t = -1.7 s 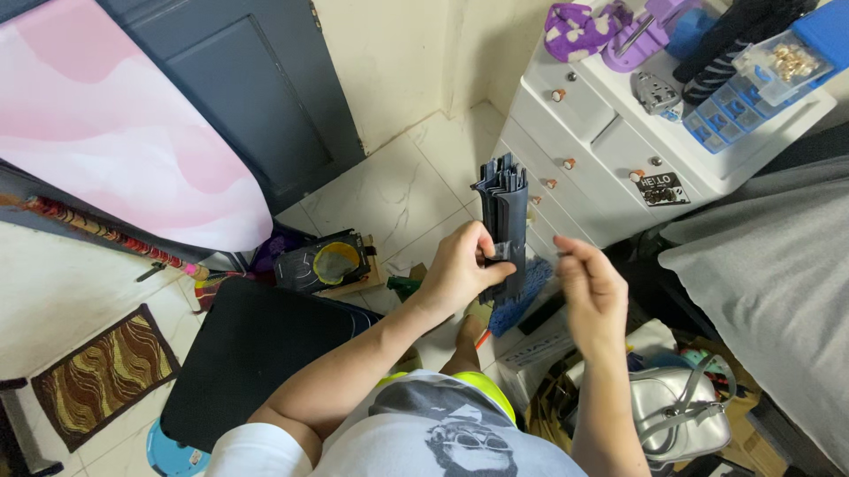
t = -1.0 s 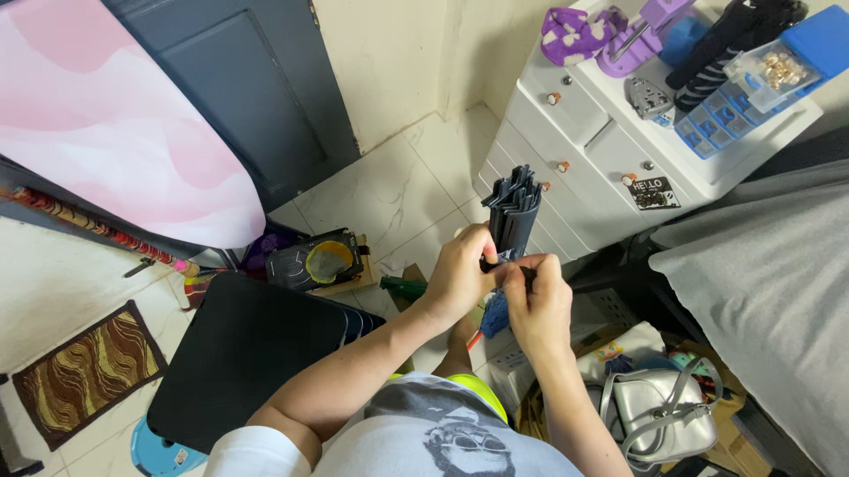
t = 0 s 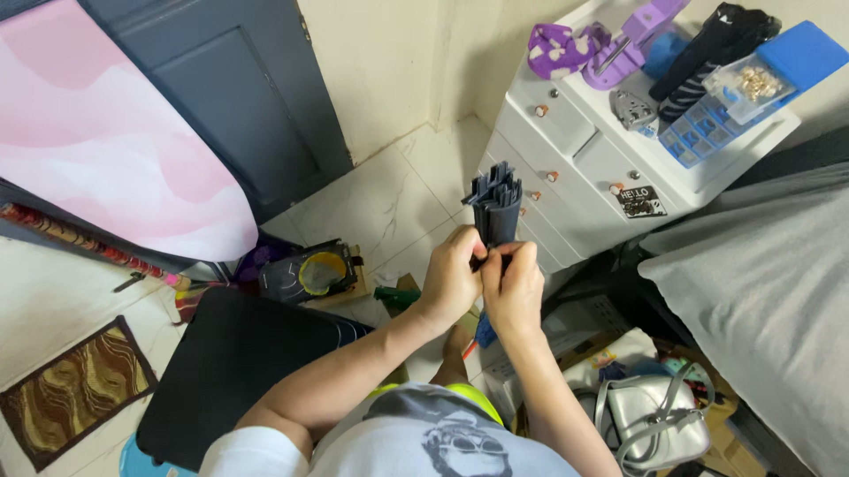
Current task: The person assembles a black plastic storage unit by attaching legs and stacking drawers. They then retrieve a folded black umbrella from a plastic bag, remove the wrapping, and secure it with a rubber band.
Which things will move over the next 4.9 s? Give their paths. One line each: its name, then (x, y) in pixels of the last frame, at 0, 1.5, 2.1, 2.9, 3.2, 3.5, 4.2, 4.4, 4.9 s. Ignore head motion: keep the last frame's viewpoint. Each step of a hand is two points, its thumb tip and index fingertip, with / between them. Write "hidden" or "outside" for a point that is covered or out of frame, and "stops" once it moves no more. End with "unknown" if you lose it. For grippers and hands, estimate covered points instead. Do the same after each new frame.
bundle of black plastic legs: (496, 225) (495, 216) (506, 230) (505, 260) (498, 285) (486, 291) (493, 250) (498, 246) (493, 220)
small metal pin: hidden hidden hidden hidden hidden hidden (501, 260) (498, 259) (530, 232)
left hand: (490, 252)/(478, 250) (498, 251)/(482, 248) (499, 267)/(485, 252) (496, 286)/(500, 248) (508, 308)/(496, 274) (488, 311)/(483, 282) (491, 276)/(486, 246) (488, 270)/(486, 248) (488, 251)/(483, 244)
right hand: (495, 250)/(506, 249) (493, 246)/(503, 246) (521, 226)/(521, 227) (531, 268)/(513, 256) (515, 281)/(513, 273) (531, 269)/(531, 265) (506, 265)/(505, 264) (499, 263)/(499, 261) (489, 248)/(498, 248)

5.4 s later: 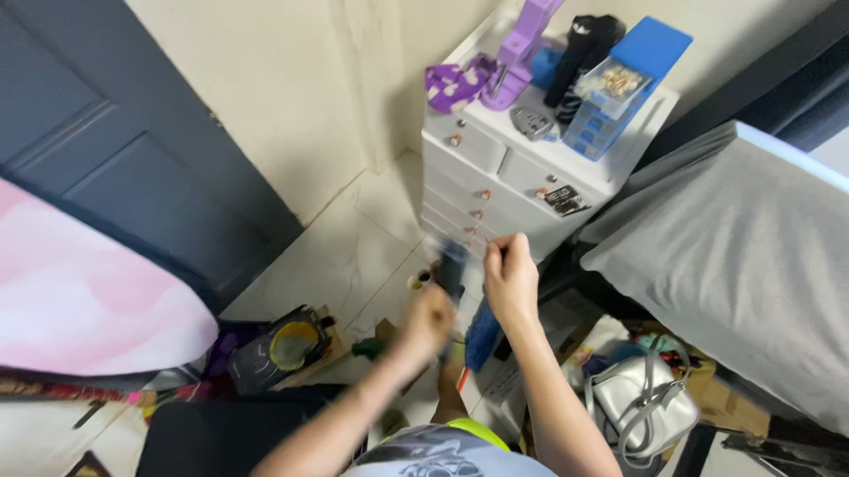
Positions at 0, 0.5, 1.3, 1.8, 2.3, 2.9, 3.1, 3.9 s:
bundle of black plastic legs: (447, 291) (476, 196) (466, 158) (462, 163) (482, 152) (521, 346) (524, 412) outside
small clear drawer of metal bits: (612, 85) (612, 85) (612, 85) (622, 57) (616, 36) hidden hidden hidden
small metal pin: (500, 229) (524, 196) hidden hidden hidden hidden hidden hidden
left hand: (470, 314)/(446, 312) (486, 211)/(465, 197) (473, 167)/(451, 160) (472, 172)/(450, 166) (491, 170)/(467, 160) (505, 346)/(507, 345) (508, 411)/(507, 406) outside
right hand: (490, 242)/(498, 245) (529, 202)/(527, 199) (599, 52)/(603, 37) (614, 90)/(647, 20) (583, 92)/(602, 51) (518, 371)/(534, 338) (528, 442)/(547, 409) outside

